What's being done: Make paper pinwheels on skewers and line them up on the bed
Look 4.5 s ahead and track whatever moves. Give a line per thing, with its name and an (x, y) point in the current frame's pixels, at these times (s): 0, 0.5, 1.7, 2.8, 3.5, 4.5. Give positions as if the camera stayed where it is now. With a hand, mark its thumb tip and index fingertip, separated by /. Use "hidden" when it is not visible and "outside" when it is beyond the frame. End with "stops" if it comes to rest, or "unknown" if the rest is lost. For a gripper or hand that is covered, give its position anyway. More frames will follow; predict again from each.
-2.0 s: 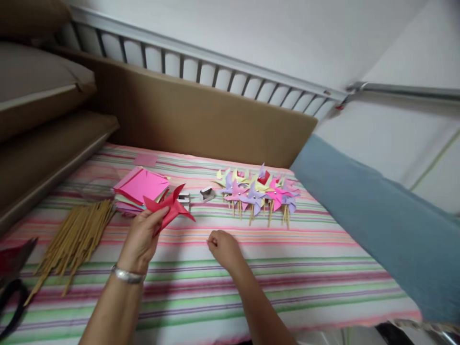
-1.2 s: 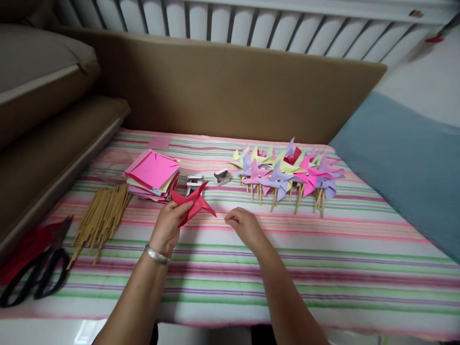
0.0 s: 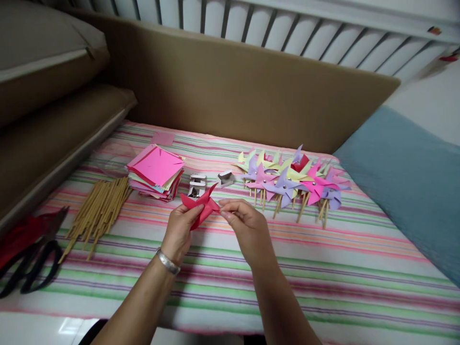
left hand: (207, 205)/(205, 203) (205, 206)/(203, 205) (200, 203)/(197, 209) (212, 207)/(212, 204) stops
right hand: (224, 212)/(219, 212) (210, 220)/(205, 221) (207, 220)/(202, 221) (214, 213)/(210, 213) stops

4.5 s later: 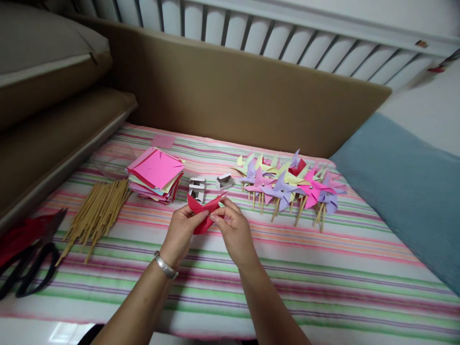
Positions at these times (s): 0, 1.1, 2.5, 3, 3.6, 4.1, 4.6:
red paper pinwheel: (206, 211) (208, 215) (178, 264) (111, 206) (131, 191) (230, 235) (226, 231)
wooden skewer: hidden hidden hidden hidden (181, 229) (227, 214) (223, 217)
left hand: (211, 211)/(210, 207) (214, 216)/(214, 213) (168, 268)/(176, 252) (112, 208)/(111, 199) (137, 196)/(131, 187) (223, 227)/(226, 228) (217, 224)/(221, 221)

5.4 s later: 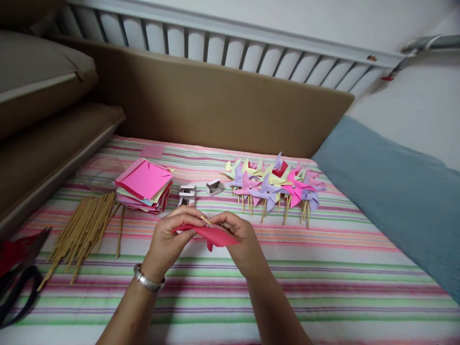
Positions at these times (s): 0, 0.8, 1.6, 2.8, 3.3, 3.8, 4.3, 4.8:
red paper pinwheel: (212, 235) (213, 232) (212, 230) (195, 216) (210, 214) (317, 206) (324, 197) (320, 194)
wooden skewer: (206, 221) (206, 221) (205, 221) (209, 227) (217, 227) (309, 223) (317, 215) (314, 213)
left hand: (203, 228)/(207, 226) (203, 228)/(206, 226) (204, 226)/(205, 227) (187, 215)/(181, 209) (201, 214)/(184, 189) (200, 219)/(192, 203) (204, 221)/(197, 208) (206, 223)/(200, 211)
right hand: (210, 225)/(209, 225) (210, 230)/(210, 226) (212, 226)/(208, 225) (213, 227)/(207, 223) (223, 237)/(220, 236) (303, 227)/(301, 229) (308, 220)/(309, 220) (315, 218)/(316, 216)

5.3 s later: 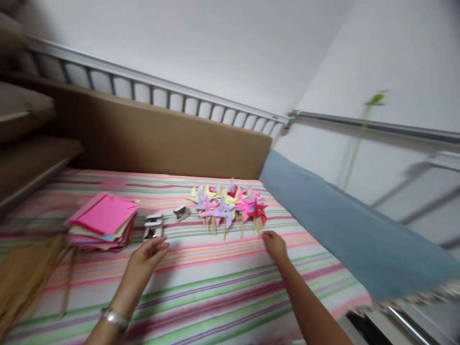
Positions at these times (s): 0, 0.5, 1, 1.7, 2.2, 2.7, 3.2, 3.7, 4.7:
pink paper square: (106, 213) (106, 213) (100, 216) (160, 239) (164, 237) (159, 237) (158, 236) (161, 239) (152, 247)
left hand: (171, 247)/(167, 239) (57, 240)/(56, 234) (14, 245)/(12, 242) (148, 234)/(156, 227) (154, 235)/(158, 225) (154, 236)/(156, 228) (152, 236)/(155, 231) (145, 232)/(162, 229) (156, 248)/(156, 246)
right hand: (265, 234)/(265, 235) (163, 232)/(157, 230) (120, 223)/(114, 225) (179, 256)/(171, 251) (182, 254)/(174, 248) (177, 255)/(168, 249) (173, 248)/(171, 246) (184, 245)/(177, 241) (166, 261)/(158, 262)

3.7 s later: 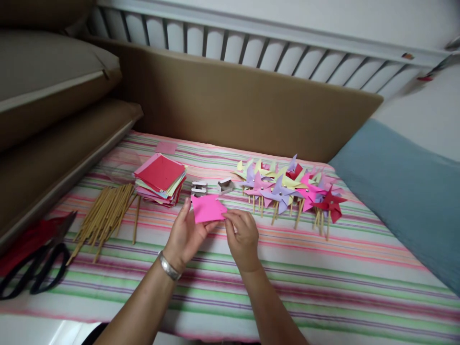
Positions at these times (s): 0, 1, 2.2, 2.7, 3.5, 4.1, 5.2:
pink paper square: (208, 208) (198, 212) (221, 218) (215, 216) (218, 220) (192, 210) (207, 218)
left hand: (193, 197)/(210, 198) (202, 214)/(201, 212) (205, 216)/(216, 222) (219, 218)/(217, 215) (219, 220)/(219, 217) (195, 209)/(195, 206) (214, 223)/(214, 221)
right hand: (230, 219)/(223, 214) (212, 230)/(203, 227) (222, 220)/(223, 222) (220, 218)/(221, 219) (220, 219)/(219, 218) (209, 231)/(203, 220) (214, 224)/(213, 227)

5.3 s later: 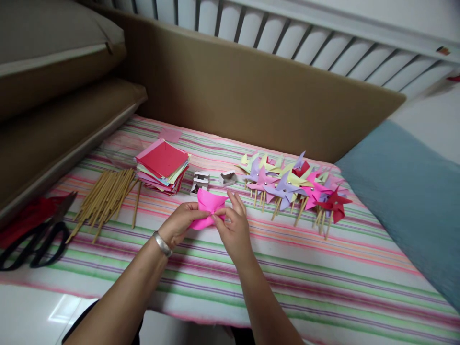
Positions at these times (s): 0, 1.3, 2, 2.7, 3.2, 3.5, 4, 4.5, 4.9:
pink paper square: (208, 208) (222, 226) (220, 213) (203, 205) (212, 215) (213, 215) (201, 204) (202, 204) (208, 204)
left hand: (214, 213)/(215, 212) (218, 227)/(217, 221) (219, 210)/(217, 211) (205, 202)/(202, 202) (217, 212)/(213, 213) (217, 213)/(213, 213) (203, 200)/(199, 201) (202, 201)/(200, 201) (208, 205)/(206, 206)
right hand: (215, 215)/(214, 217) (222, 225)/(219, 205) (221, 209)/(233, 194) (217, 213)/(213, 209) (220, 209)/(219, 213) (221, 208)/(220, 212) (211, 216)/(210, 205) (212, 219)/(204, 215) (212, 216)/(209, 217)

